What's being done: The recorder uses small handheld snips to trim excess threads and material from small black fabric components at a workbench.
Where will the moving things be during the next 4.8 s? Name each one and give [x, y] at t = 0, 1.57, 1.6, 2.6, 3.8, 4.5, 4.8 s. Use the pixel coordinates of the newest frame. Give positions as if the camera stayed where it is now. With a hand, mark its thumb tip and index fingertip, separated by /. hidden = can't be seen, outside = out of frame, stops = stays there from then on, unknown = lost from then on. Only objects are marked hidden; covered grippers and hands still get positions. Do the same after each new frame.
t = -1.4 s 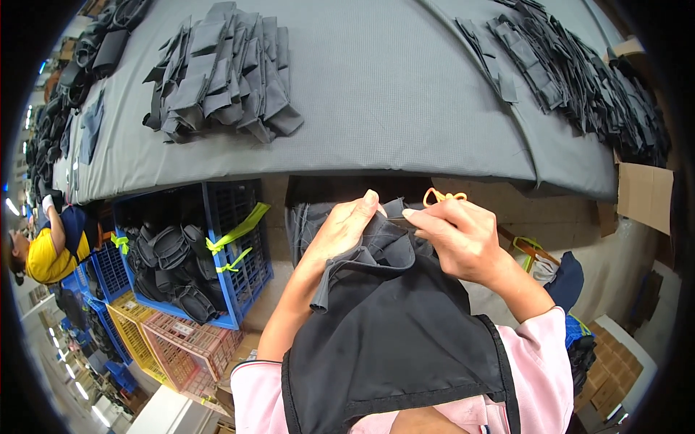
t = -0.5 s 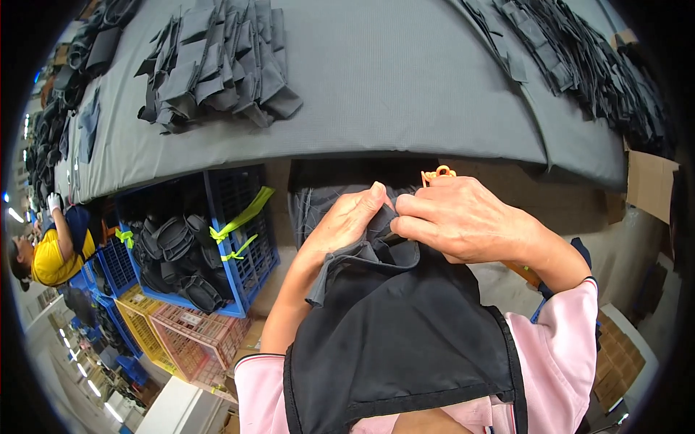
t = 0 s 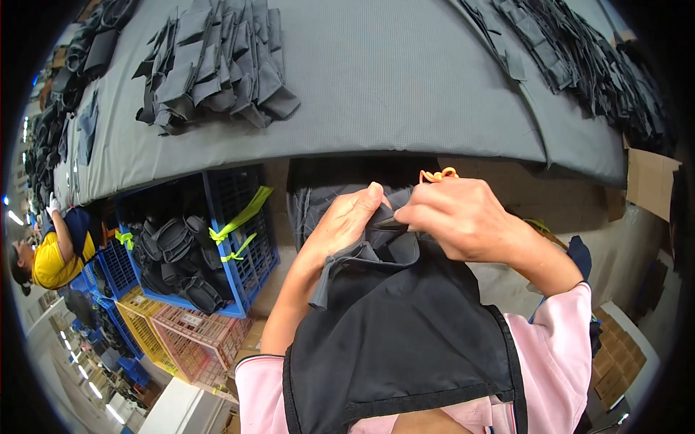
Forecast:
dark gray fabric strap with loops: [369, 244] [386, 179] [387, 179] [336, 168] [343, 168] [347, 172] [346, 175]
thread snips with orange cord: [400, 224] [415, 208] [416, 208] [391, 224] [389, 210] [393, 207] [410, 206]
left hand: [378, 179]/[386, 217] [387, 216]/[379, 172] [387, 216]/[380, 172] [312, 171]/[354, 139] [324, 174]/[363, 146] [327, 178]/[358, 155] [324, 176]/[353, 156]
right hand: [423, 229]/[416, 222] [430, 209]/[436, 199] [432, 207]/[437, 199] [389, 233]/[393, 215] [383, 220]/[392, 199] [393, 212]/[398, 198] [406, 211]/[415, 195]

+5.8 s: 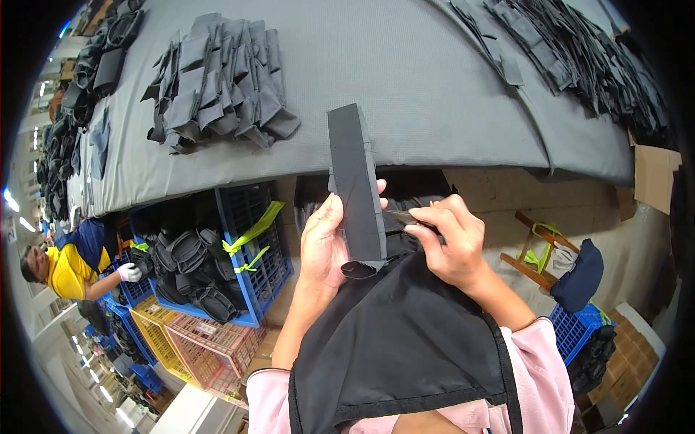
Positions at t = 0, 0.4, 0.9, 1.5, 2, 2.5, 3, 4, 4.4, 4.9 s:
dark gray fabric strap with loops: [355, 189] [347, 198] [349, 200] [354, 187] [354, 200] [364, 211] [368, 214] [377, 217] [382, 212] [383, 213]
thread snips with orange cord: [413, 219] [396, 220] [372, 239] [386, 235] [421, 210] [409, 194] [421, 200] [397, 198] [425, 167] [431, 165]
left hand: [331, 194]/[363, 179] [336, 195]/[356, 202] [349, 201]/[359, 221] [338, 194]/[374, 186] [342, 191]/[369, 180] [354, 199]/[373, 196] [358, 202]/[378, 198] [373, 207]/[388, 203] [370, 200]/[379, 172] [374, 193]/[385, 154]
right hand: [410, 223]/[417, 211] [387, 229]/[391, 212] [369, 246]/[371, 228] [374, 236]/[378, 211] [409, 222]/[412, 195] [411, 200]/[411, 181] [418, 207]/[419, 186] [401, 206]/[398, 186] [407, 179]/[410, 159] [425, 172]/[428, 152]

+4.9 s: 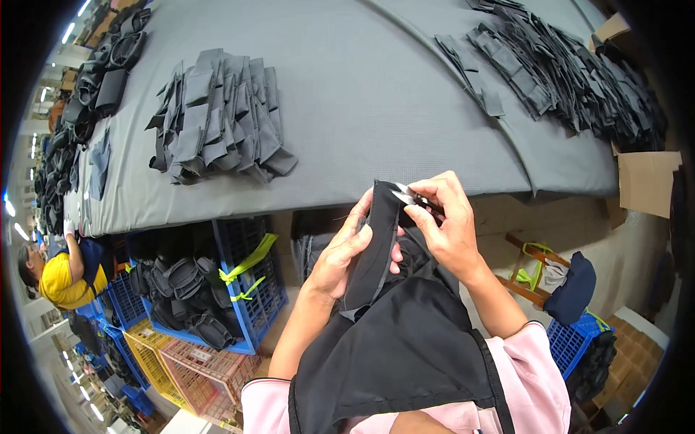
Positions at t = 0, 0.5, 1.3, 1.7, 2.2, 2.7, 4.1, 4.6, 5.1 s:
dark gray fabric strap with loops: [376, 244] [374, 245] [373, 228] [385, 218] [363, 239] [371, 241] [393, 278] [397, 295] [384, 289]
thread snips with orange cord: [418, 200] [414, 200] [423, 212] [420, 192] [426, 205] [401, 226] [427, 260] [430, 273] [427, 264]
left hand: [367, 227]/[377, 190] [382, 232]/[381, 198] [384, 244]/[382, 204] [397, 238]/[365, 176] [370, 227]/[374, 222] [375, 230]/[382, 226] [389, 268]/[405, 258] [389, 284]/[404, 268] [381, 281]/[393, 268]
right hand: [413, 205]/[416, 187] [411, 203]/[409, 193] [417, 210]/[415, 204] [401, 207]/[402, 200] [415, 209]/[419, 196] [404, 231]/[405, 216] [417, 262]/[423, 247] [406, 277]/[412, 263] [399, 274]/[402, 252]

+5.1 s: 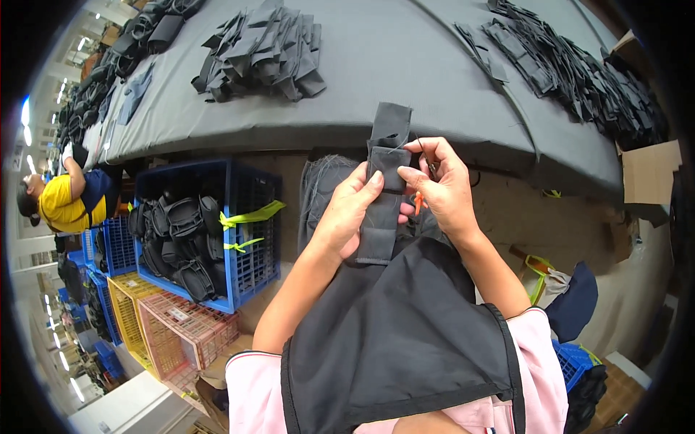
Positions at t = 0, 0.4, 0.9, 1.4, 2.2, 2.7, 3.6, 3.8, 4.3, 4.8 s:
dark gray fabric strap with loops: [384, 187] [391, 186] [388, 185] [390, 178] [384, 173] [383, 168] [370, 140] [371, 141] [374, 141] [378, 143]
thread snips with orange cord: [429, 166] [415, 192] [415, 191] [404, 173] [390, 169] [393, 166] [408, 154] [399, 155] [402, 152] [399, 157]
left hand: [383, 169]/[396, 168] [390, 179]/[401, 180] [386, 176]/[394, 183] [394, 180]/[395, 185] [386, 180]/[381, 184] [391, 176]/[380, 186] [367, 131]/[378, 142] [367, 135]/[376, 140] [370, 137]/[380, 145] [374, 136]/[385, 149]
right hand: [400, 171]/[405, 151] [411, 186]/[410, 167] [404, 192]/[396, 187] [403, 179]/[396, 158] [400, 176]/[398, 158] [402, 173]/[400, 155] [406, 162]/[408, 144] [403, 164]/[404, 145] [409, 161]/[407, 141] [408, 166]/[406, 146]

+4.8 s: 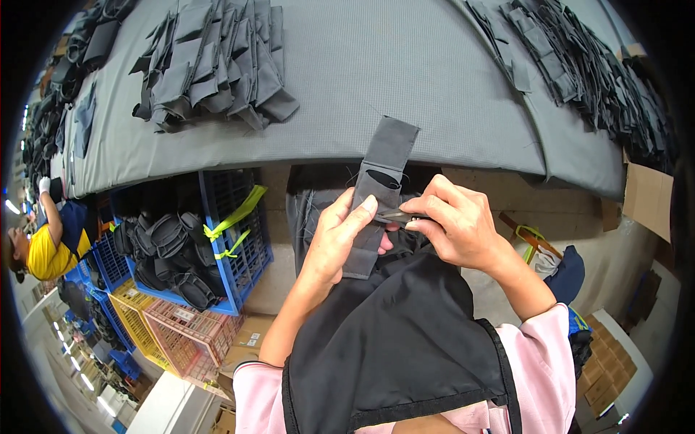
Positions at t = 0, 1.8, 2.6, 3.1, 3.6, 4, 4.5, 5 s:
dark gray fabric strap with loops: [377, 199] [386, 198] [393, 198] [396, 201] [400, 202] [397, 200] [339, 159] [345, 165]
thread snips with orange cord: [404, 218] [441, 193] [440, 190] [417, 186] [414, 184] [415, 178] [401, 240] [398, 238]
left hand: [373, 195]/[385, 200] [381, 197]/[393, 200] [387, 200]/[397, 198] [392, 206]/[395, 194] [397, 210]/[399, 199] [393, 203]/[397, 195] [327, 150]/[345, 151] [331, 153]/[350, 155]
right hand: [413, 225]/[413, 208] [436, 202]/[446, 183] [437, 196]/[446, 179] [423, 194]/[421, 174] [424, 195]/[417, 172] [419, 183]/[416, 169] [404, 247]/[401, 228] [403, 245]/[399, 233]

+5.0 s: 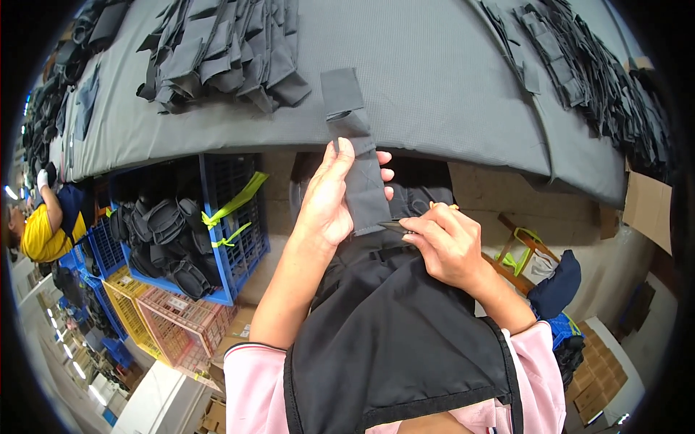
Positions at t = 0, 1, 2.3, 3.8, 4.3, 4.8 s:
dark gray fabric strap with loops: [356, 152] [363, 154] [357, 163] [387, 188] [401, 212] [363, 214]
thread snips with orange cord: [406, 229] [390, 237] [401, 215] [409, 182] [416, 136] [422, 192]
left hand: [343, 138]/[361, 143] [348, 141]/[369, 145] [350, 144]/[364, 143] [388, 207]/[371, 152] [416, 230]/[385, 213] [382, 202]/[364, 164]
right hand: [410, 236]/[409, 223] [399, 245]/[399, 230] [409, 226]/[410, 207] [411, 185]/[399, 159] [397, 149]/[398, 157] [413, 202]/[418, 172]

